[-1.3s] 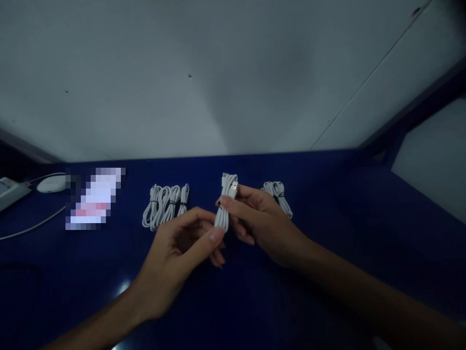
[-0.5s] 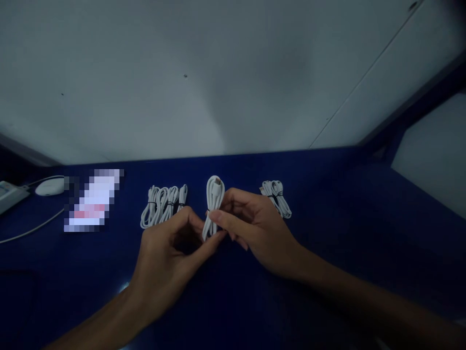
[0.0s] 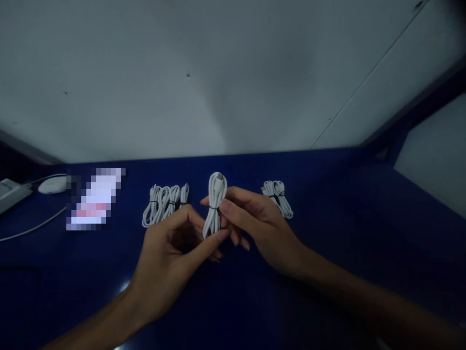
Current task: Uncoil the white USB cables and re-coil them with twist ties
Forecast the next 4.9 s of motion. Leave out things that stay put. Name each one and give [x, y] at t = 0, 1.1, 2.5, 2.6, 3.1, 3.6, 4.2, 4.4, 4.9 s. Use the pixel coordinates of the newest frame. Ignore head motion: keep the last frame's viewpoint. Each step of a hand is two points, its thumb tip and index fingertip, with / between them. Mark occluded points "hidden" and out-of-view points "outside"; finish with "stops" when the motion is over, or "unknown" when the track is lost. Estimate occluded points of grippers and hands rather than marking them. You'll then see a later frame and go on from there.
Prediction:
coiled white USB cable: [215, 206] [221, 217] [215, 221] [215, 220] [214, 217] [213, 218] [212, 220] [212, 221] [220, 211]
left hand: [228, 232]/[214, 241] [223, 233]/[228, 272] [202, 224]/[228, 281] [202, 225]/[229, 277] [205, 224]/[211, 277] [203, 223]/[200, 277] [201, 223]/[192, 272] [201, 224]/[178, 270] [214, 232]/[222, 233]
right hand: [217, 203]/[204, 210] [211, 231]/[207, 221] [213, 240]/[198, 226] [212, 240]/[195, 225] [211, 231]/[199, 223] [212, 235]/[197, 219] [211, 252]/[196, 225] [210, 248]/[203, 227] [212, 234]/[218, 217]

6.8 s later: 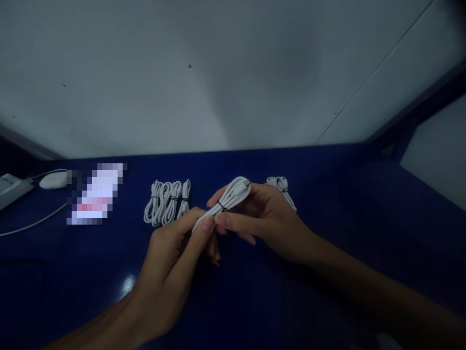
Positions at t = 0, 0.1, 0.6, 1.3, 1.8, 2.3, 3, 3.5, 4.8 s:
coiled white USB cable: [224, 204] [223, 204] [223, 204] [221, 203] [216, 202] [229, 203] [221, 216] [293, 180] hidden
left hand: [212, 221]/[218, 253] [213, 219]/[220, 249] [216, 214]/[220, 254] [214, 209]/[219, 246] [209, 205]/[205, 242] [228, 218]/[235, 234] [222, 233]/[252, 254] [205, 225]/[233, 264] [215, 246]/[219, 263]
right hand: [215, 229]/[212, 209] [215, 224]/[209, 210] [216, 238]/[211, 210] [218, 210]/[215, 175] [226, 193]/[213, 178] [221, 198]/[231, 204] [216, 209]/[212, 216] [279, 165]/[282, 182] [265, 188]/[279, 183]

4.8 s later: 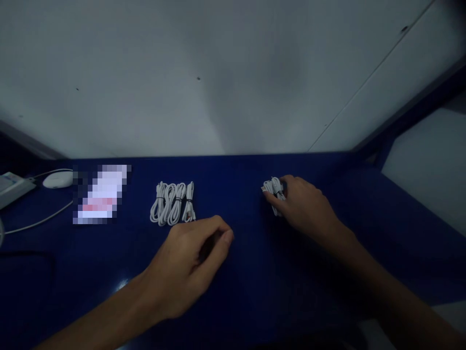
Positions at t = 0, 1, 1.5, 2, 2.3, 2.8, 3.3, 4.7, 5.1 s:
coiled white USB cable: [189, 201] [207, 204] [220, 203] [222, 204] [220, 208] [222, 205] [224, 206] [220, 209] [224, 211]
black twist tie: [189, 200] [207, 204] [221, 203] [224, 205] [218, 208] [223, 207] [224, 208] [224, 214] [224, 213]
left hand: [233, 234]/[234, 249] [204, 209]/[199, 211] [228, 203]/[224, 193] [226, 200]/[232, 197] [226, 196]/[231, 211] [232, 200]/[235, 215] [237, 200]/[239, 215] [232, 203]/[231, 215] [226, 198]/[234, 197]
right hand: [267, 190]/[278, 186] [223, 203]/[222, 192] [232, 208]/[229, 204] [238, 205]/[240, 223] [234, 205]/[228, 222] [236, 210]/[241, 201] [238, 211]/[243, 203] [232, 210]/[238, 212] [231, 211]/[236, 208]

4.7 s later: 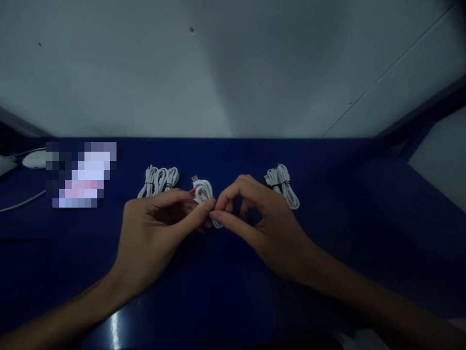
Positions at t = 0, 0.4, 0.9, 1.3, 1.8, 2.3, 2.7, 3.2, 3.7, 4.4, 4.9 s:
coiled white USB cable: [209, 202] [209, 207] [206, 207] [198, 210] [200, 215] [204, 213] [201, 216] [192, 212] [195, 209] [189, 200] [190, 206]
black twist tie: [213, 208] [209, 208] [209, 210] [206, 214] [204, 217] [209, 214] [203, 217] [202, 211] [204, 206] [207, 206] [210, 205]
left hand: [213, 204]/[211, 220] [203, 198]/[215, 196] [207, 213]/[201, 202] [205, 215]/[199, 192] [198, 209]/[215, 195] [204, 214]/[207, 205] [201, 208]/[204, 204] [196, 205]/[197, 191] [195, 204]/[208, 197] [194, 213]/[185, 190] [201, 219]/[184, 204]
right hand: [213, 214]/[220, 217] [209, 216]/[215, 214] [210, 221]/[214, 218] [205, 226]/[211, 223] [206, 213]/[217, 217] [205, 228]/[215, 221] [204, 224]/[216, 223] [207, 212]/[215, 218] [209, 208]/[217, 214] [214, 214]/[240, 233] [216, 201]/[222, 213]

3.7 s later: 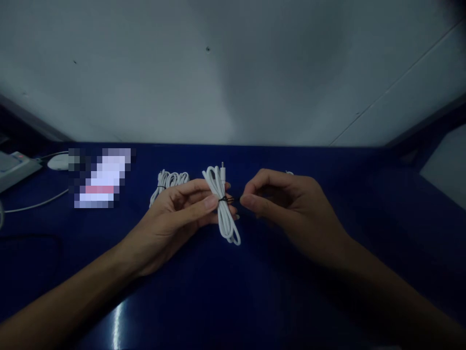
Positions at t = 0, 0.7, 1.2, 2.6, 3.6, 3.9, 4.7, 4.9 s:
coiled white USB cable: [222, 202] [217, 194] [217, 199] [217, 204] [216, 200] [217, 199] [215, 203] [216, 203]
black twist tie: [230, 199] [232, 200] [234, 200] [234, 209] [237, 196] [238, 192] [236, 197] [237, 197]
left hand: [221, 198]/[234, 191] [221, 206]/[214, 184] [227, 212]/[212, 197] [228, 215]/[226, 207] [230, 213]/[229, 199] [227, 209]/[229, 196] [220, 209]/[226, 198] [220, 211]/[222, 200]
right hand: [236, 201]/[243, 208] [239, 207]/[264, 226] [241, 196]/[245, 208] [238, 201]/[247, 218] [250, 181]/[252, 199] [252, 181]/[255, 197] [250, 191]/[254, 208] [249, 191]/[254, 212]

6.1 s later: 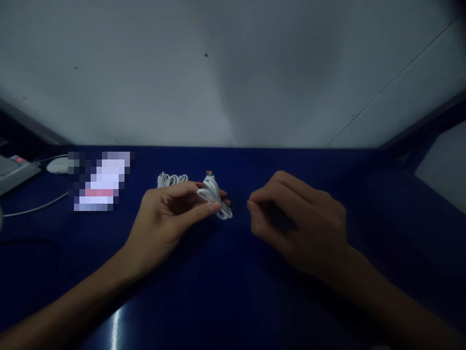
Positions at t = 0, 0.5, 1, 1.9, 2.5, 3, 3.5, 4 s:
coiled white USB cable: [215, 197] [220, 206] [224, 211] [221, 209] [223, 215] [220, 206] [222, 206] [228, 217]
left hand: [227, 205]/[226, 196] [229, 215]/[232, 200] [233, 219]/[233, 215] [223, 211]/[232, 201] [225, 219]/[233, 209] [224, 208]/[229, 198] [231, 217]/[232, 206] [236, 227]/[237, 221]
right hand: [253, 201]/[252, 216] [253, 195]/[253, 209] [253, 187]/[255, 204] [243, 199]/[247, 204] [242, 200]/[249, 206] [242, 207]/[251, 218] [245, 203]/[244, 212] [244, 191]/[254, 207]

